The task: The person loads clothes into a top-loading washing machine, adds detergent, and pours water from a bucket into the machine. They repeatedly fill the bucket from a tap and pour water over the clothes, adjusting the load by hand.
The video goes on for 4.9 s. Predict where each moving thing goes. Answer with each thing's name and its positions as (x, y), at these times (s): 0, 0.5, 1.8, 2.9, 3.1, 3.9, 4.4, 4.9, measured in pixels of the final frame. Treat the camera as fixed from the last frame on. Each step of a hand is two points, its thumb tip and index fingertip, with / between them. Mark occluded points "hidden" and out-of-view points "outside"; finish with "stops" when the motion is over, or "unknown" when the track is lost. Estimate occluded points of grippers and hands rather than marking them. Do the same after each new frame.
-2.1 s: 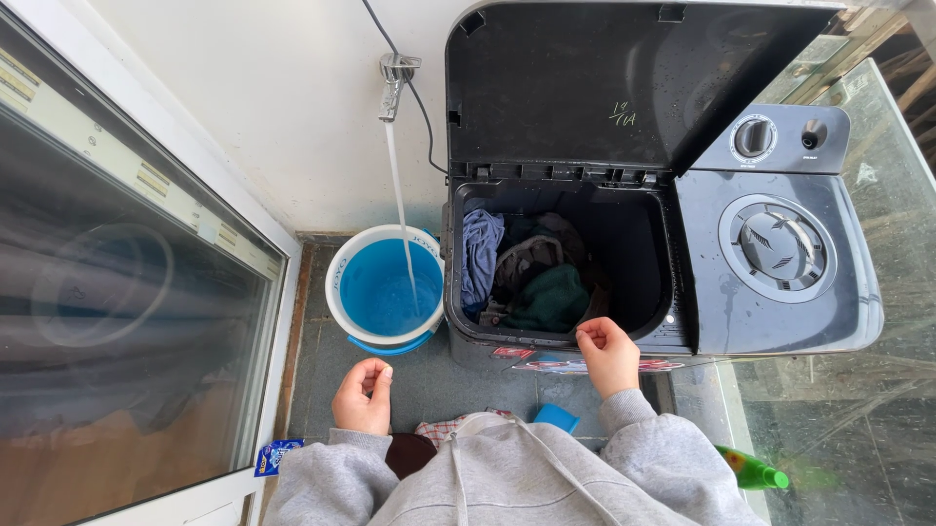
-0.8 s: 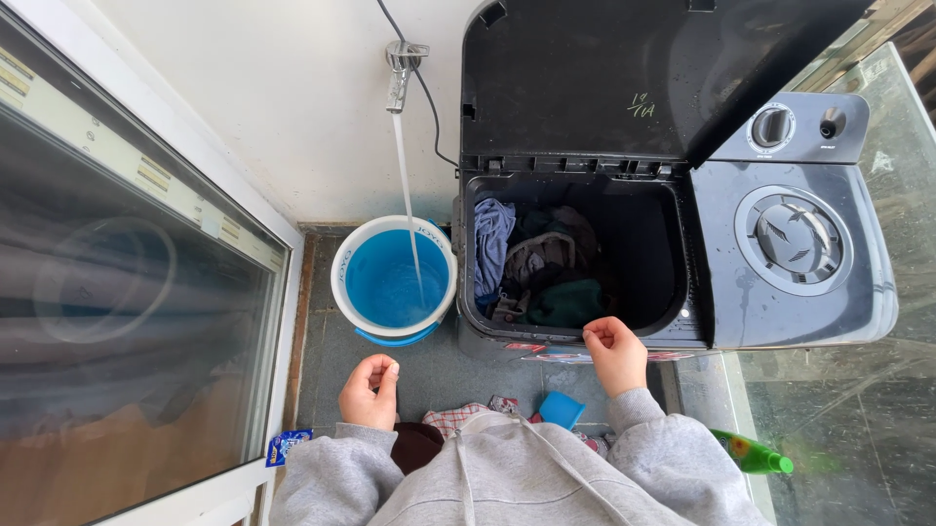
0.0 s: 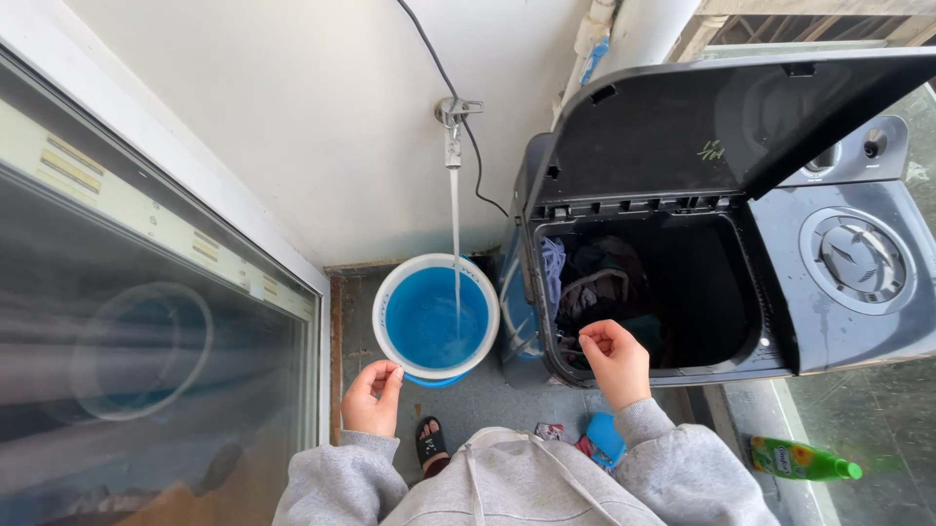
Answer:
left hand: (398, 371)/(399, 368) (370, 330)/(378, 328) (478, 304)/(474, 313) (309, 244)/(311, 250) (270, 244)/(278, 257) (306, 268)/(302, 281) (365, 300)/(369, 309) (377, 311)/(381, 311)
right hand: (584, 338)/(580, 338) (501, 314)/(508, 319) (428, 369)/(420, 357) (437, 361)/(431, 360) (438, 361)/(431, 359) (439, 363)/(432, 360) (437, 356)/(433, 321) (451, 345)/(452, 319)

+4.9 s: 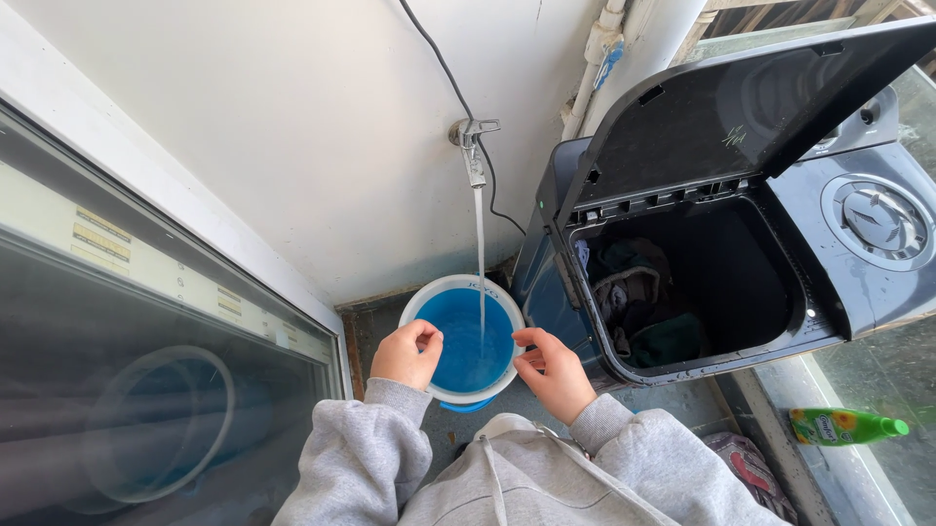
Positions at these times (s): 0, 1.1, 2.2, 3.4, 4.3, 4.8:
left hand: (439, 338)/(440, 338) (421, 366)/(427, 370) (429, 368)/(432, 364) (436, 357)/(441, 356) (434, 352)/(438, 354) (452, 288)/(456, 292)
right hand: (518, 362)/(512, 336) (525, 371)/(519, 353) (521, 365)/(514, 351) (538, 348)/(537, 360) (526, 328)/(527, 338) (496, 164)/(495, 142)

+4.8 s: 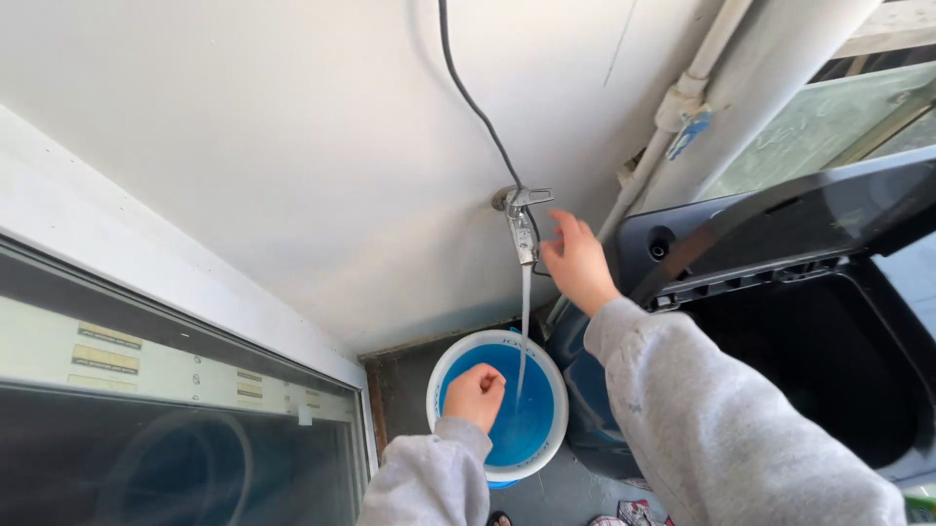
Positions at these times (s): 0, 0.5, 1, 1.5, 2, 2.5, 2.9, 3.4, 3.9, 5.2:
blue bucket with white rim: (500, 406) (500, 406) (500, 406) (500, 406) (493, 397) (464, 442) (476, 480) outside outside (782, 497)
left hand: (500, 382)/(504, 386) (475, 421)/(483, 426) (468, 434)/(474, 439) (450, 453)/(437, 455) (453, 432)/(442, 438) (407, 479)/(399, 471) outside outside outside outside
right hand: (553, 245)/(550, 217) (571, 237)/(545, 212) (538, 283)/(534, 246) (556, 425)/(577, 422) (551, 410)/(564, 400) (552, 449)/(545, 441) (591, 477)/(577, 461) (742, 489)/(700, 499) (810, 507)/(761, 517) (780, 448)/(737, 466)

